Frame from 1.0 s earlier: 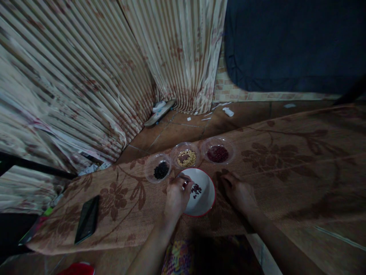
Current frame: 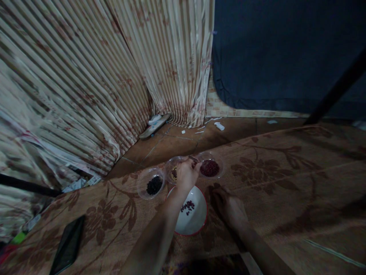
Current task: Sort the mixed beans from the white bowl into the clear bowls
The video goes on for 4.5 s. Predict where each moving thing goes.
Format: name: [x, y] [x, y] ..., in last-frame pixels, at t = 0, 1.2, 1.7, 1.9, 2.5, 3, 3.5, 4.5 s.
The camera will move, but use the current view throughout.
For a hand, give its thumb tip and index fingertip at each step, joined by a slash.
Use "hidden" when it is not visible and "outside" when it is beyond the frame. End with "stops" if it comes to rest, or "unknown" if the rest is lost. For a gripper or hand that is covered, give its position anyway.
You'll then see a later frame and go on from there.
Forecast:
metal tweezers: [195, 160] [181, 197] [182, 198] [181, 198] [182, 198] [181, 198] [181, 189] [167, 199]
left hand: [200, 163]/[200, 165] [186, 199]/[189, 200] [186, 199]/[190, 200] [186, 199]/[189, 202] [187, 199]/[189, 205] [187, 199]/[190, 203] [185, 190]/[187, 191] [172, 201]/[172, 205]

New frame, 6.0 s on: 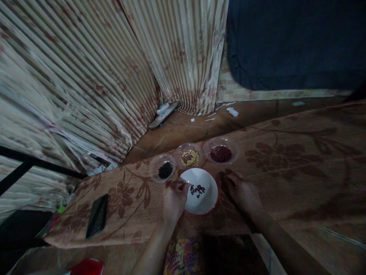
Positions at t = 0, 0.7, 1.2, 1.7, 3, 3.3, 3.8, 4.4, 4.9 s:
metal tweezers: [182, 183] [196, 154] [185, 163] hidden [184, 184] [184, 184] [183, 183] [182, 182] [198, 147]
left hand: [188, 184]/[189, 188] [200, 153]/[201, 159] [192, 163]/[193, 165] unknown

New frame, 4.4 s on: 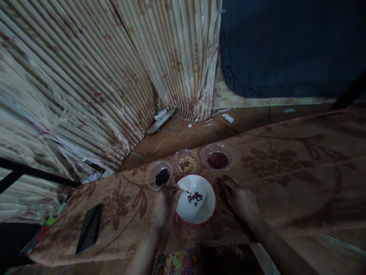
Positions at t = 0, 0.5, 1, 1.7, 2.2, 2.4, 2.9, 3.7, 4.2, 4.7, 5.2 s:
metal tweezers: [179, 189] [195, 154] [180, 176] [181, 189] [182, 188] [183, 188] [183, 188] [182, 187] [189, 160] [183, 172] [176, 194]
left hand: [182, 190]/[183, 192] [200, 155]/[200, 157] [188, 178]/[188, 180] [185, 190]/[187, 191] [186, 190]/[190, 192] [187, 189]/[190, 192] [187, 190]/[191, 192] [187, 188]/[189, 193] [195, 161]/[196, 162] [191, 174]/[191, 177] [180, 196]/[180, 197]

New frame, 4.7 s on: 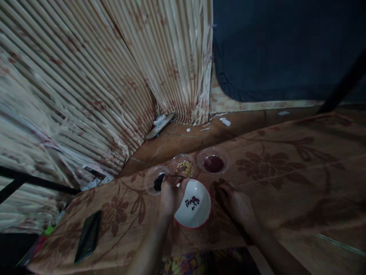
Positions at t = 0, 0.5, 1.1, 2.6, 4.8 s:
metal tweezers: [179, 177] [173, 200] [177, 198] stops
left hand: [187, 179]/[187, 182] [177, 201]/[178, 202] [181, 200]/[183, 202] [181, 199]/[185, 203] [181, 199]/[182, 199]

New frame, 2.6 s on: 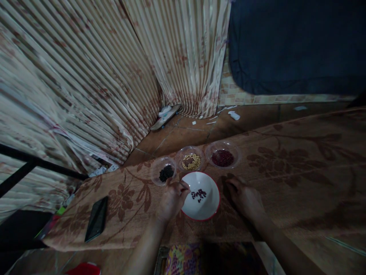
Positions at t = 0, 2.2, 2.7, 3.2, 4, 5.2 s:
metal tweezers: [185, 188] [184, 188] [184, 188] [193, 172] [207, 147] [185, 187]

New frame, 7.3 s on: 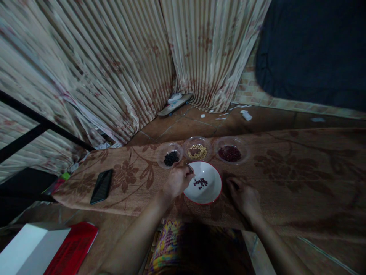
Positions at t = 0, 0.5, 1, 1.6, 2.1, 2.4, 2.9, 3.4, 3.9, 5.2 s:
metal tweezers: [190, 173] [187, 166] [218, 139] [240, 165] [215, 178] [203, 170] [211, 180] [215, 183] stops
left hand: [193, 174]/[194, 177] [191, 169]/[191, 174] [221, 140]/[221, 140] [221, 169]/[222, 172] [166, 182]/[167, 178] [169, 185]/[172, 184] stops
right hand: [229, 182]/[226, 181] [229, 181]/[225, 180] [230, 181]/[224, 181] [225, 171]/[225, 161] [220, 179]/[218, 179] [200, 171]/[199, 171] [207, 181]/[207, 180] [212, 185]/[212, 182] [211, 185]/[212, 182] [214, 185]/[217, 181]

